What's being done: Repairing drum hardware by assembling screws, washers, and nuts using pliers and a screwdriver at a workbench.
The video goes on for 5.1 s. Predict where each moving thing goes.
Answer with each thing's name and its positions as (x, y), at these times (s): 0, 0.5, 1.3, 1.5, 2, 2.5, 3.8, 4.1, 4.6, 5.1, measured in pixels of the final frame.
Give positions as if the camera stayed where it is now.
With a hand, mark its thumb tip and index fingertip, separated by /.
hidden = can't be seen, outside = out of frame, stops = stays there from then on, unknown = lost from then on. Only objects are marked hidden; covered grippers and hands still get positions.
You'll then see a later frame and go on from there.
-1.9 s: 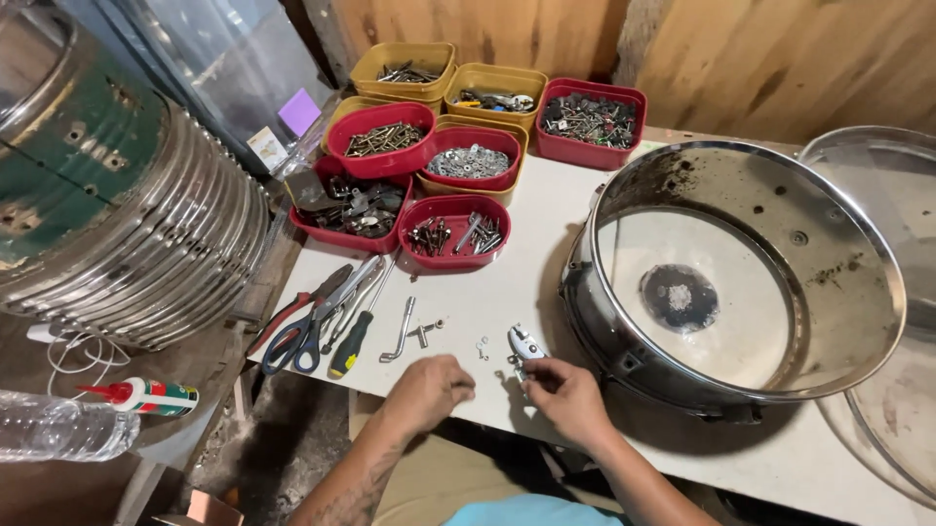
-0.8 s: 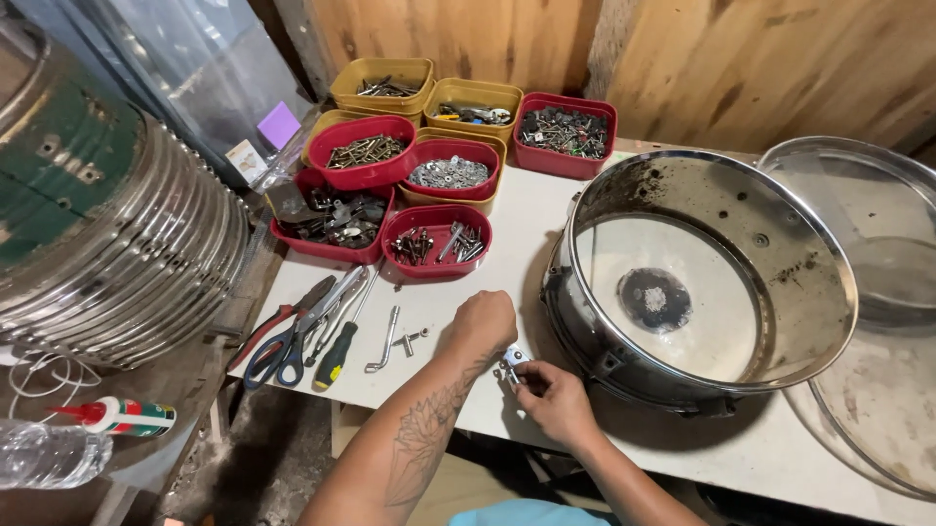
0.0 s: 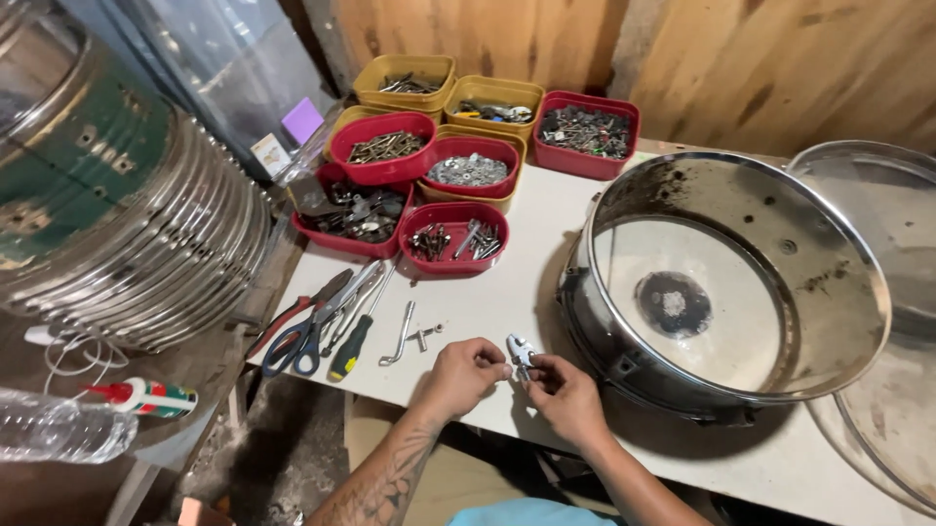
small chrome drum hardware bracket: (522, 376) (522, 372) (524, 371) (528, 372) (517, 392) (517, 402) (516, 384) (513, 383) (522, 365) (534, 371)
left hand: (510, 368)/(505, 368) (462, 352)/(463, 348) (460, 341)/(462, 354) (464, 345)/(471, 360) (512, 375)/(510, 378) (518, 389)/(515, 380) (510, 389)/(506, 378) (508, 384)/(504, 375) (500, 355)/(503, 344) (497, 380)/(496, 371)
right hand: (527, 383)/(528, 365) (527, 379)/(520, 368) (530, 374)/(527, 363) (532, 374)/(528, 364) (517, 384)/(512, 388) (518, 388)/(518, 400) (520, 379)/(516, 374) (517, 379)/(512, 375) (528, 355)/(526, 351) (536, 361)/(536, 360)

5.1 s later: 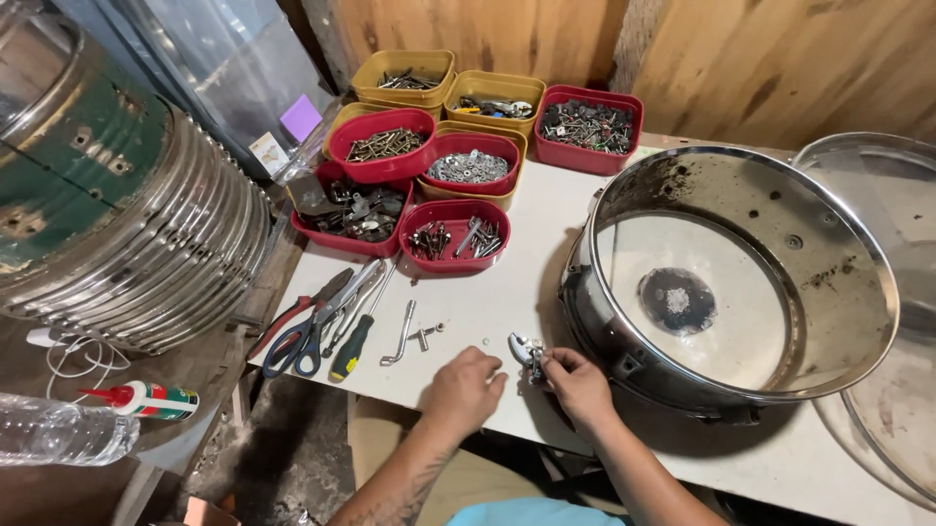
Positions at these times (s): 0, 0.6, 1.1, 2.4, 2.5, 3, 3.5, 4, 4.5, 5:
small chrome drum hardware bracket: (537, 368) (533, 379) (532, 386) (519, 387) (519, 387) (517, 387) (510, 389) (494, 385) (506, 387) (508, 389)
left hand: (500, 378)/(498, 369) (478, 394)/(498, 390) (507, 383)/(509, 379) (514, 382)/(504, 373) (515, 381)/(504, 372) (514, 376)/(501, 369) (514, 380)/(511, 375) (497, 374)/(498, 376) (508, 377)/(507, 373) (507, 385)/(508, 375)
right hand: (539, 358)/(538, 357) (539, 371)/(536, 375) (538, 376)/(534, 379) (526, 387)/(522, 391) (526, 388)/(523, 392) (523, 391)/(520, 390) (522, 391)/(518, 390) (532, 378)/(527, 378) (520, 381)/(517, 387) (521, 383)/(518, 391)

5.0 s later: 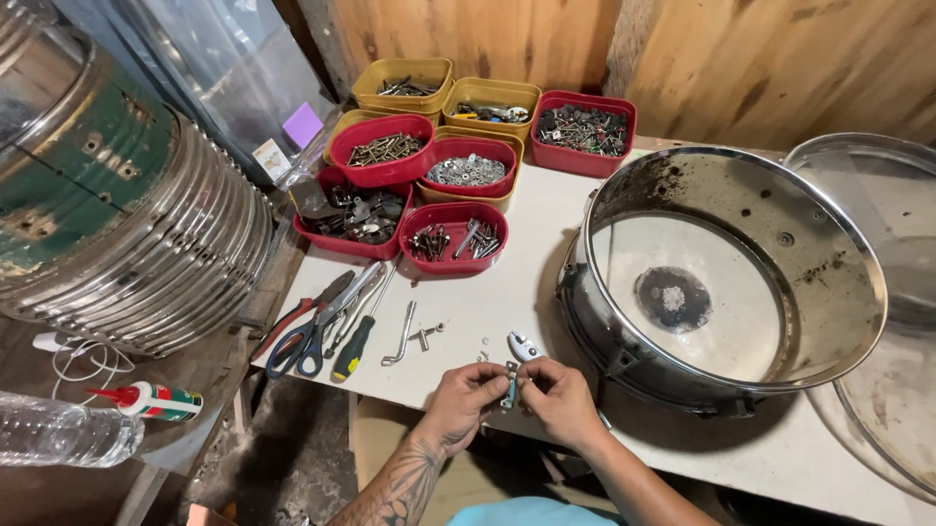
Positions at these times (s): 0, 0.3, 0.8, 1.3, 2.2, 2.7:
small chrome drum hardware bracket: (509, 387) (511, 388) (508, 389) (510, 390) (524, 382) (531, 385)
left hand: (507, 383)/(509, 374) (508, 381)/(508, 374) (500, 374)/(506, 376) (503, 374)/(507, 376) (522, 392)/(520, 376) (532, 386)/(524, 370)
right hand: (521, 382)/(518, 389) (519, 382)/(517, 389) (518, 380)/(517, 384) (515, 386)/(519, 387) (530, 380)/(530, 382) (539, 381)/(532, 370)

